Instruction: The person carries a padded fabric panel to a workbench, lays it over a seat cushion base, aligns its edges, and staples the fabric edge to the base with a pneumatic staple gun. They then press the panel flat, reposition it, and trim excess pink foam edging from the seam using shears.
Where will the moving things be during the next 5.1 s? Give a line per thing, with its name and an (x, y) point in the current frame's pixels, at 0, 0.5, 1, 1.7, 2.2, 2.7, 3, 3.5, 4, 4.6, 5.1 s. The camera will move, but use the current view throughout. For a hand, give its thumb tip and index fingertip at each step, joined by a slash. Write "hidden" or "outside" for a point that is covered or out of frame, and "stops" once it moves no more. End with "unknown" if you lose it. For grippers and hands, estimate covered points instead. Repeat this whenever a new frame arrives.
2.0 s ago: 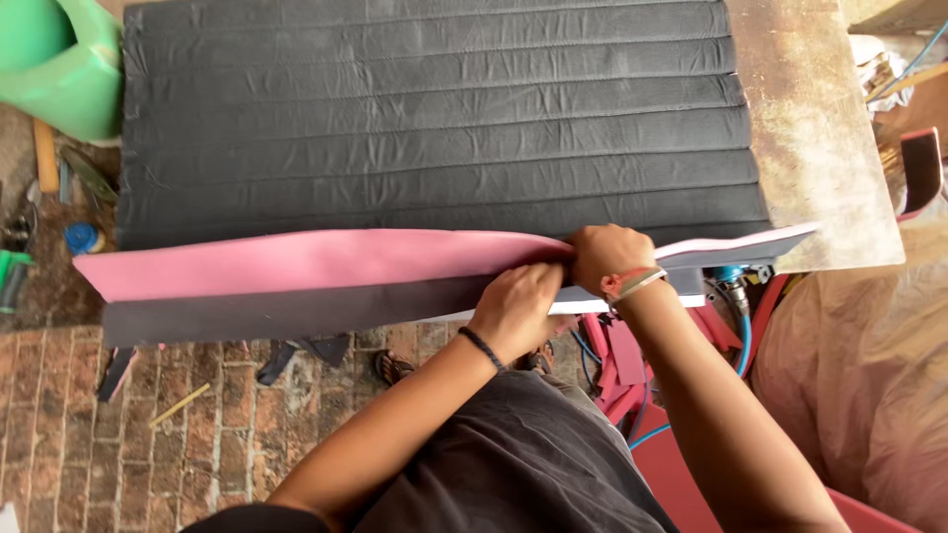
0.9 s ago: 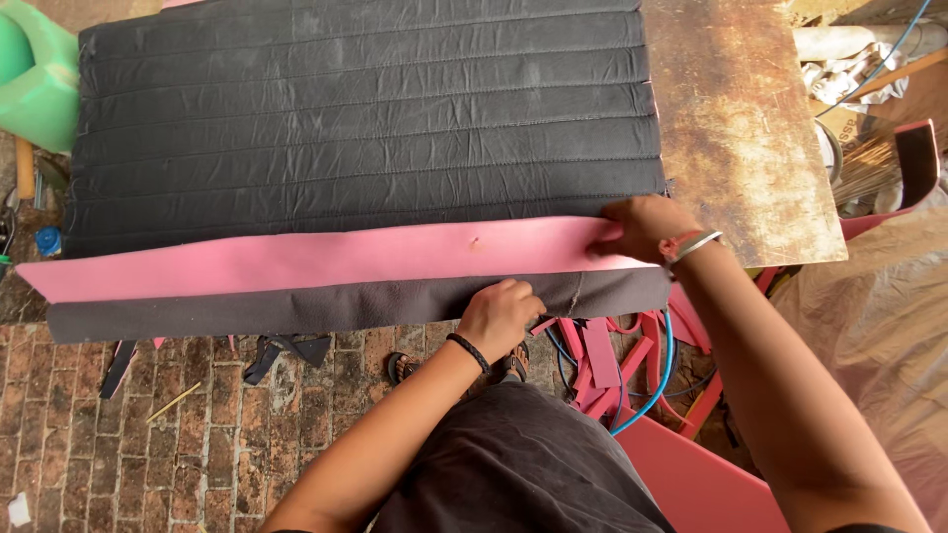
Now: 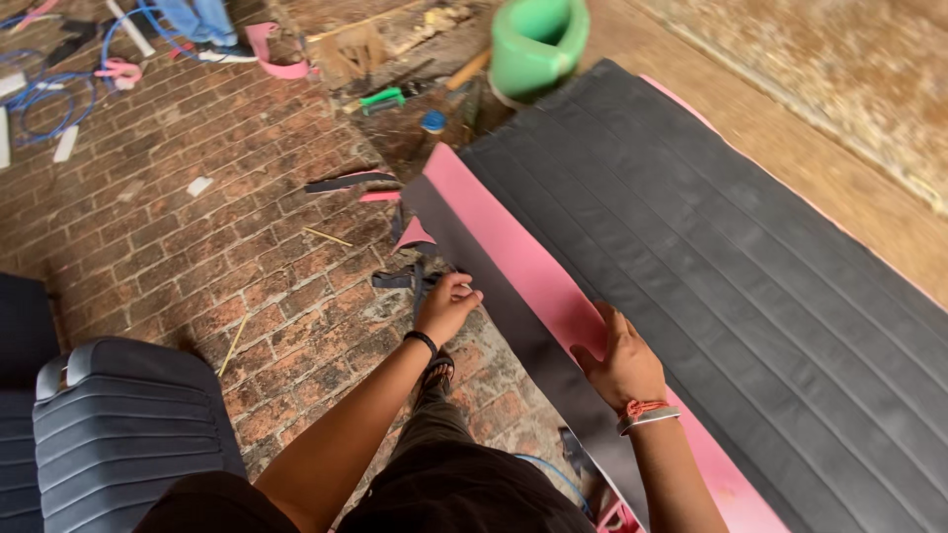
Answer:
long pink foam strip: (592, 333) (592, 334) (588, 344) (593, 360) (607, 379) (626, 390) (633, 385) (644, 404) (662, 431) (636, 478) (651, 435)
left hand: (481, 293)/(469, 280) (452, 223)/(453, 224) (477, 226)/(473, 217) (477, 239)/(467, 240) (481, 258)/(465, 247) (486, 219)/(475, 210) (547, 257)/(561, 243) (544, 260)/(559, 254) (589, 331)/(611, 320) (584, 326)/(600, 323) (625, 392)/(661, 416)
right hand: (573, 348)/(599, 304) (445, 221)/(455, 173) (470, 219)/(470, 209) (460, 268)/(462, 248) (477, 293)/(476, 288) (494, 338)/(523, 305) (515, 319)/(525, 284) (530, 365)/(559, 337) (566, 375)/(582, 349) (644, 423)/(715, 449) (595, 420)/(668, 448)

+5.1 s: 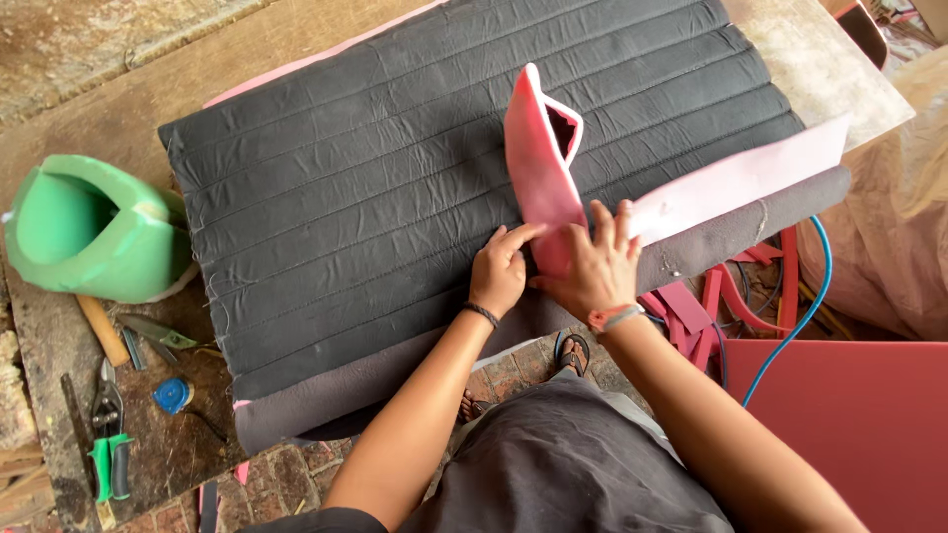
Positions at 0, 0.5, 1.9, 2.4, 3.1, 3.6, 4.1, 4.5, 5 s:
long pink foam strip: (560, 237) (631, 180) (582, 155) (576, 150) (591, 102) (592, 103) (777, 75) (910, 301) outside
left hand: (517, 248)/(545, 223) (515, 256)/(530, 243) (573, 253)/(578, 239) (616, 235)/(618, 222) (604, 234)/(608, 222) (602, 232)/(607, 220) (606, 228)/(609, 219) (607, 227)/(612, 217) (617, 293)/(617, 234)
right hand: (538, 283)/(573, 226) (613, 212)/(644, 205) (664, 245)/(755, 184) (711, 202)/(719, 186) (731, 200)/(721, 172) (730, 179)/(732, 182) outside outside (758, 279)/(746, 276)

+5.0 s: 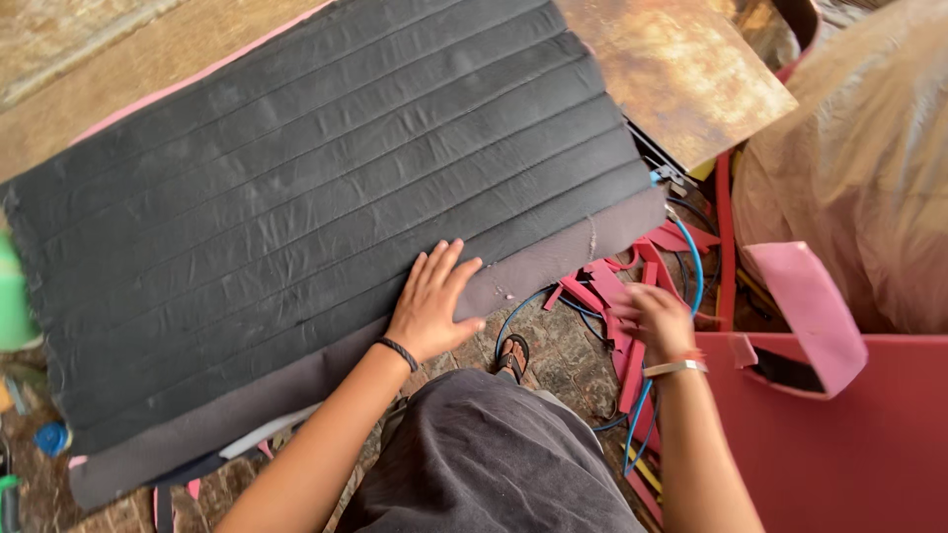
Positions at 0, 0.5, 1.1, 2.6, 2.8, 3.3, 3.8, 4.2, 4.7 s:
black quilted fabric panel: (326, 215) (340, 193) (320, 182) (295, 149) (284, 144) outside (395, 101) (416, 148) (407, 124)
left hand: (479, 318)/(474, 260) (393, 273)/(392, 267) (293, 355)/(259, 330) (274, 294)/(300, 294) (251, 248)/(263, 235) outside (189, 185)/(188, 165) (196, 207)/(232, 203) (203, 181)/(208, 185)
right hand: (637, 291)/(630, 286) (535, 238)/(530, 224) (422, 305)/(409, 282) (384, 265)/(376, 252) (490, 216)/(460, 196) outside (181, 191)/(167, 156) (402, 147)/(421, 134) (599, 69)/(622, 98)

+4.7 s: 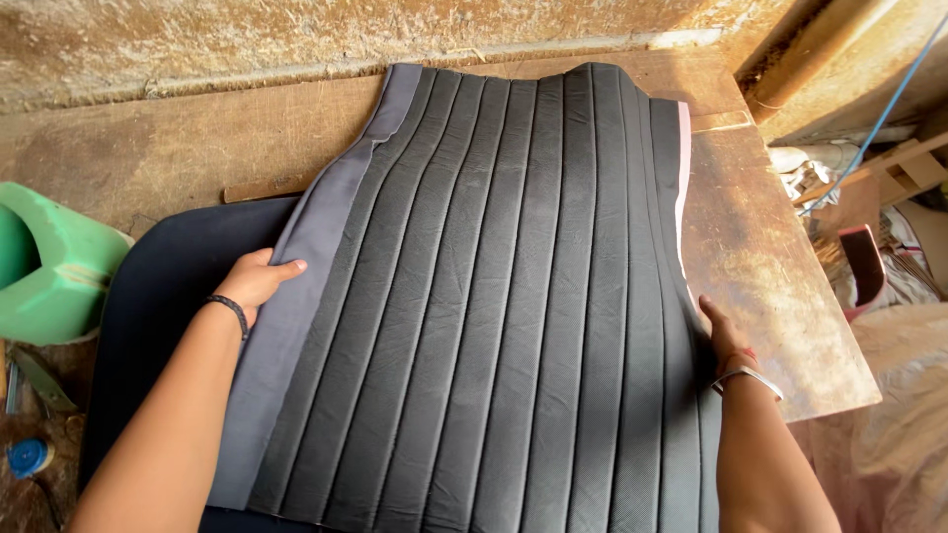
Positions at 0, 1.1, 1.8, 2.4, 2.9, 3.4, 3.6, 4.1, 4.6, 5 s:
black quilted fabric panel: (511, 281) (406, 161) (423, 170) (457, 172) (427, 195) (451, 173) (430, 180) (398, 198) (370, 213) (368, 232)
blue pneumatic staple gun: (710, 382) (710, 382) (710, 382) (710, 382) (702, 385) (706, 401) (543, 414) (328, 433) (332, 454) (332, 454)
left hand: (302, 263)/(303, 261) (233, 152)/(197, 143) (241, 286)/(233, 267) (232, 288)/(232, 271) (228, 294)/(229, 278) (227, 281)/(240, 265) (223, 293)/(254, 261) (247, 297)/(263, 298) (242, 313)/(249, 311) (264, 323)/(259, 316)
right hand: (701, 297)/(708, 322) (337, 344)/(324, 298) (549, 253)/(572, 240) (668, 237)/(681, 240) (676, 394)/(698, 373) (687, 408)/(717, 404) (534, 447)/(559, 419) (298, 410)/(305, 372) (280, 357)/(276, 332) (313, 345)/(314, 327)

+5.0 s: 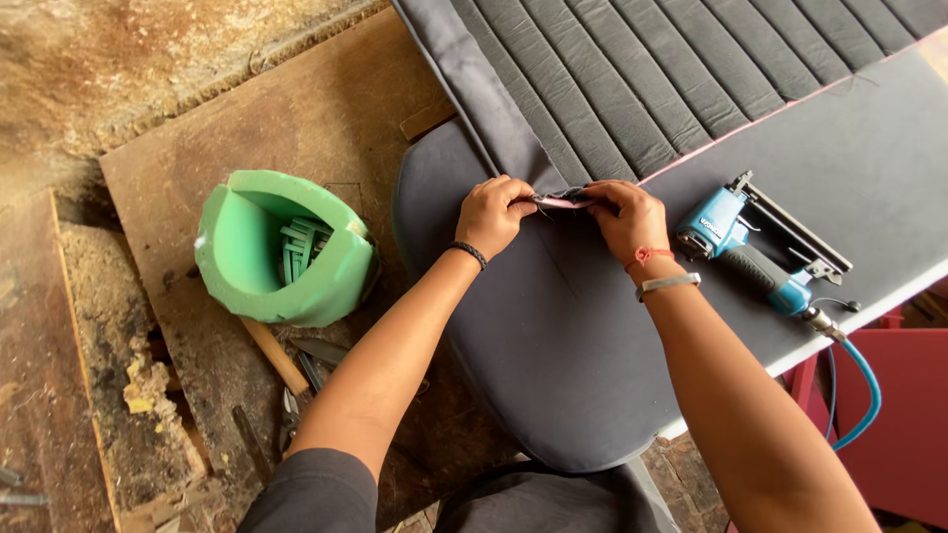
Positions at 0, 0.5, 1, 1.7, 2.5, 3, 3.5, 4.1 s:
black quilted fabric panel: (652, 44) (640, 46) (640, 52) (622, 64) (636, 49) (630, 39) (631, 54) (630, 58)
blue pneumatic staple gun: (758, 249) (758, 249) (758, 249) (754, 237) (625, 223) (617, 221) (612, 237) (607, 243)
left hand: (535, 204)/(529, 199) (529, 219)/(527, 224) (535, 223)/(533, 225) (540, 236)/(549, 230) (541, 230)/(547, 233) (540, 229)/(546, 231) (538, 227)/(530, 228) (545, 221)/(540, 221)
right hand: (590, 208)/(587, 189) (601, 210)/(599, 190) (597, 216)/(599, 196) (722, 250)/(739, 225) (611, 234)/(631, 249) (605, 231)/(619, 245) (597, 246)/(616, 261) (590, 252)/(611, 268)

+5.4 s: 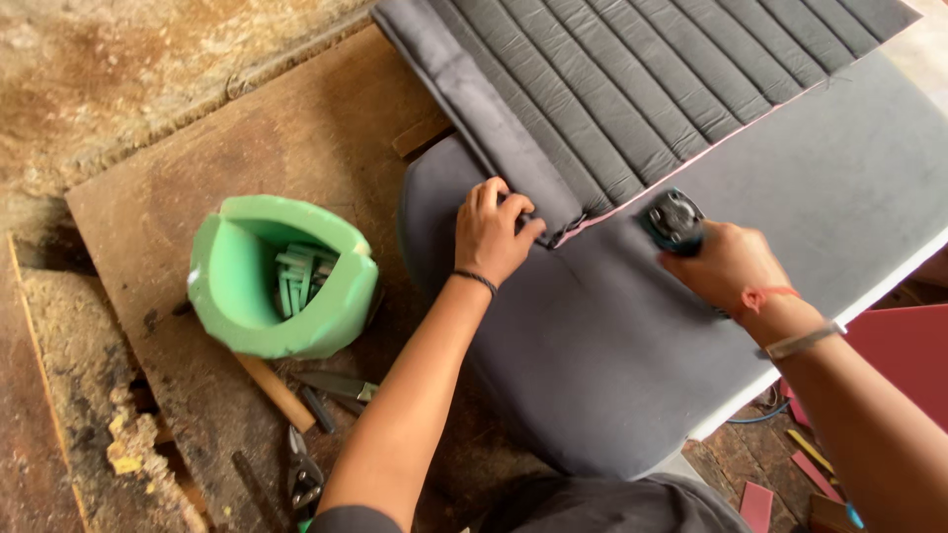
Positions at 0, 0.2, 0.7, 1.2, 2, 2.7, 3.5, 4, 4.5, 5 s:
black quilted fabric panel: (622, 67) (641, 31) (631, 19) (643, 21) (640, 32) (612, 35) (638, 32) (640, 18) (639, 14) (618, 30)
blue pneumatic staple gun: (689, 240) (767, 222) (768, 235) (768, 235) (768, 235) (818, 190) (920, 14) (888, 24) (881, 33) (890, 28)
left hand: (539, 225)/(527, 213) (605, 244)/(595, 190) (718, 132)/(699, 83) (742, 96)/(730, 59) (767, 77)/(755, 62) (769, 78)/(760, 65) (770, 49)/(764, 57) (768, 88)/(771, 54) (726, 69)/(729, 62) (713, 104)/(726, 93)
right hand: (664, 262)/(685, 256) (747, 250)/(765, 205) (864, 87)/(876, 78) outside (870, 15)/(903, 10) (841, 227)/(832, 181) (903, 26)/(895, 32) (865, 42)/(878, 49) stops

